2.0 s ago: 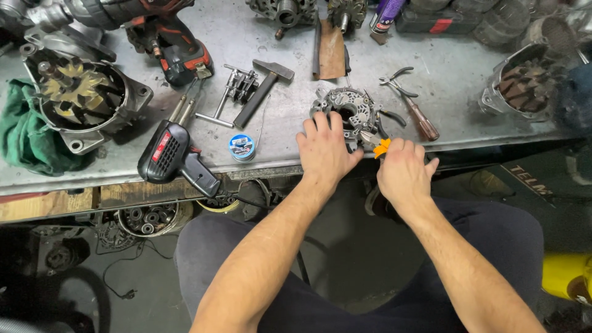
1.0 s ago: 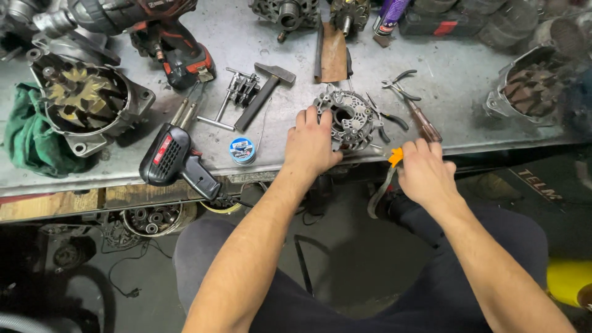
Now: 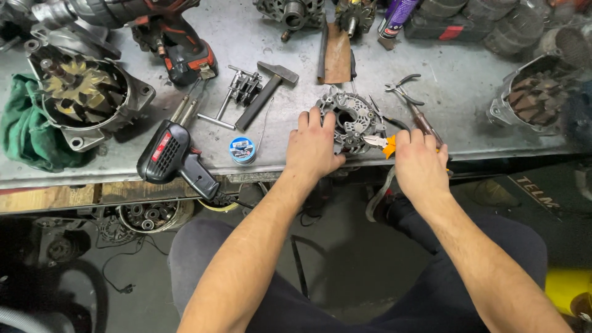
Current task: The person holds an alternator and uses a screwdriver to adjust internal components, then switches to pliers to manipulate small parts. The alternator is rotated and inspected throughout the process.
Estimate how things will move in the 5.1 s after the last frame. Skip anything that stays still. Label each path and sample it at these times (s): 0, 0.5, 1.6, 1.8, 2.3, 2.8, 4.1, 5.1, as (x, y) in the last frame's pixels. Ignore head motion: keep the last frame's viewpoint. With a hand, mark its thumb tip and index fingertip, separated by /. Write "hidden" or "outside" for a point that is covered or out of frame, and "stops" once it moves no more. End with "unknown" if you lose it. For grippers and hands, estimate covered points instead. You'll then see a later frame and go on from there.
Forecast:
silver alternator housing with rectifier plate: (345, 122) (345, 123) (345, 129) (344, 129) (343, 129) (343, 128) (342, 127) (318, 136)
left hand: (339, 157)/(327, 118) (338, 156)/(327, 119) (310, 149)/(327, 113) (310, 149)/(327, 113) (310, 150)/(326, 113) (310, 149)/(325, 113) (324, 157)/(325, 112) (283, 148)/(306, 112)
right hand: (406, 156)/(407, 145) (399, 158)/(404, 149) (411, 147)/(411, 137) (411, 143)/(411, 137) (409, 145)/(408, 140) (410, 143)/(411, 140) (403, 154)/(409, 143) (385, 161)/(394, 145)

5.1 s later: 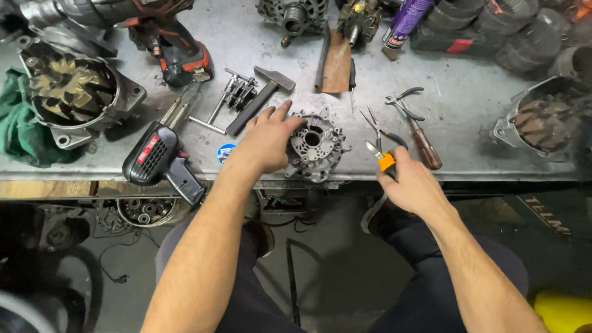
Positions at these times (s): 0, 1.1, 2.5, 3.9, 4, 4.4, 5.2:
orange-handled pliers: (387, 162) (365, 157) (363, 157) (374, 150) (373, 150) (367, 150) (368, 150)
left hand: (276, 157)/(303, 121) (293, 180)/(303, 118) (295, 183)/(302, 119) (274, 162)/(306, 121) (274, 162)/(306, 121) (275, 163)/(306, 120) (277, 168)/(306, 122)
right hand: (381, 176)/(392, 159) (380, 165)/(370, 143) (376, 171)/(377, 154) (385, 160)/(384, 146) (387, 165)/(384, 144) (383, 151)/(380, 142) (384, 153)/(380, 145)

